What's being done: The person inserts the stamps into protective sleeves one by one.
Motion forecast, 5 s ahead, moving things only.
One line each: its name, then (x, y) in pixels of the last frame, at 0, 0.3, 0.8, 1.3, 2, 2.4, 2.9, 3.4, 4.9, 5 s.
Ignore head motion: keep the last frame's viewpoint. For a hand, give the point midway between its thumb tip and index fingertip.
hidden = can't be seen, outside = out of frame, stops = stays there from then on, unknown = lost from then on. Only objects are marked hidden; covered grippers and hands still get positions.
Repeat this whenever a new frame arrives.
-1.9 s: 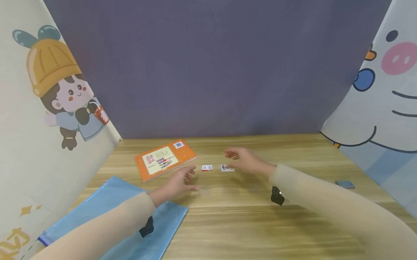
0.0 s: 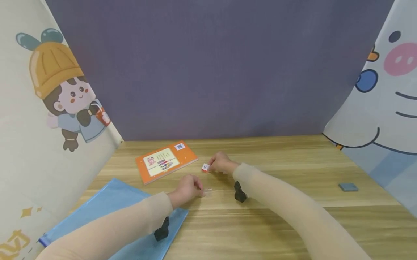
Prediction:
white stamp with red edge: (207, 168) (206, 164) (210, 159) (216, 148) (223, 140) (224, 142) stops
clear plastic stamp sleeve: (207, 191) (205, 192) (203, 186) (207, 164) (208, 146) (210, 145) (213, 144) (215, 144) (220, 144) (220, 144)
left hand: (205, 195) (204, 194) (206, 184) (207, 162) (212, 149) (214, 148) (216, 148) (218, 146) stops
right hand: (210, 171) (208, 165) (212, 161) (220, 150) (227, 142) (228, 143) (228, 145) (229, 148) (232, 142) (231, 142)

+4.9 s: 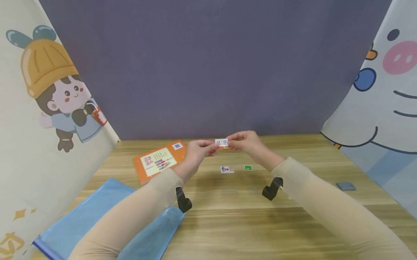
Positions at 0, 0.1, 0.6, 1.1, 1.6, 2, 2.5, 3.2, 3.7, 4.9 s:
white stamp with red edge: (222, 143) (221, 143) (220, 144) (220, 144) (219, 144) (220, 144) (222, 143) (224, 144) (222, 145) (213, 149)
left hand: (219, 144) (219, 145) (220, 146) (221, 146) (221, 146) (221, 146) (220, 145) (219, 146) (217, 147) (208, 152)
right hand: (230, 142) (229, 142) (229, 142) (228, 142) (227, 144) (228, 145) (229, 145) (232, 146) (230, 147) (220, 146)

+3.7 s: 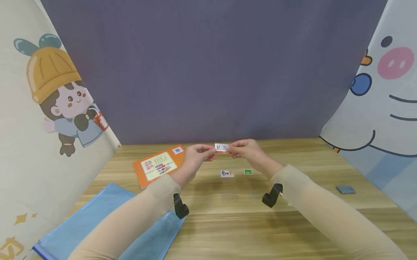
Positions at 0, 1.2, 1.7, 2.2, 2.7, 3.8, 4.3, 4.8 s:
white stamp with red edge: (222, 148) (213, 152) (208, 156) (203, 162) (203, 169) (201, 186) stops
clear plastic stamp sleeve: (221, 148) (213, 152) (208, 156) (203, 162) (203, 169) (201, 186) stops
left hand: (217, 151) (208, 155) (204, 156) (202, 163) (200, 171) (200, 188) stops
right hand: (229, 150) (220, 149) (215, 155) (210, 162) (209, 171) (208, 185) stops

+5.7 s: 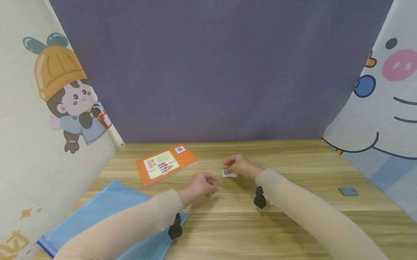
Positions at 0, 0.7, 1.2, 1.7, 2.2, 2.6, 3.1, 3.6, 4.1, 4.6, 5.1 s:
stamp with purple figure illustration: (229, 173) (229, 173) (231, 172) (231, 165) (234, 159) (235, 153) (236, 145) (237, 141) (236, 141) (234, 142) (233, 146)
clear plastic stamp sleeve: (231, 196) (231, 196) (232, 196) (232, 194) (232, 193) (231, 178) (225, 161) (217, 146) stops
left hand: (221, 187) (230, 196) (230, 197) (230, 198) (234, 194) (233, 175) (228, 159) (223, 150) stops
right hand: (226, 169) (232, 173) (234, 175) (232, 168) (236, 161) (236, 156) (238, 148) (239, 144) (236, 144) (234, 146) (233, 148)

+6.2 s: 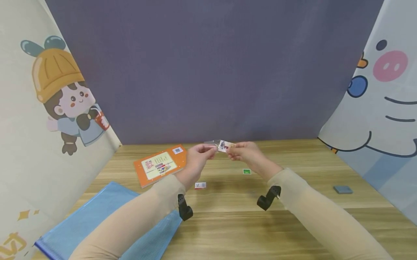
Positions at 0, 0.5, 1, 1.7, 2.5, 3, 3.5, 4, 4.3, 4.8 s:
clear plastic stamp sleeve: (213, 145) (215, 146) (215, 147) (216, 147) (217, 147) (218, 146) (219, 147) stops

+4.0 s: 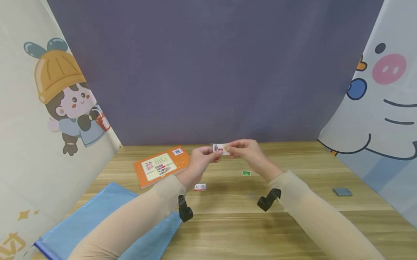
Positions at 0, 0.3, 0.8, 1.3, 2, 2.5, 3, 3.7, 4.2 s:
stamp with purple figure illustration: (221, 149) (223, 148) (223, 148) (222, 149) (222, 152) (223, 156) (223, 162) (223, 174) (223, 179)
clear plastic stamp sleeve: (219, 149) (221, 148) (222, 148) (221, 148) (221, 152) (222, 156) (223, 162) (223, 174) (223, 179)
left hand: (223, 152) (219, 150) (218, 149) (216, 150) (217, 152) (218, 156) (220, 163) (219, 176) (219, 183)
right hand: (229, 148) (231, 148) (231, 148) (231, 148) (230, 147) (231, 155) (232, 161) (231, 172) (231, 178)

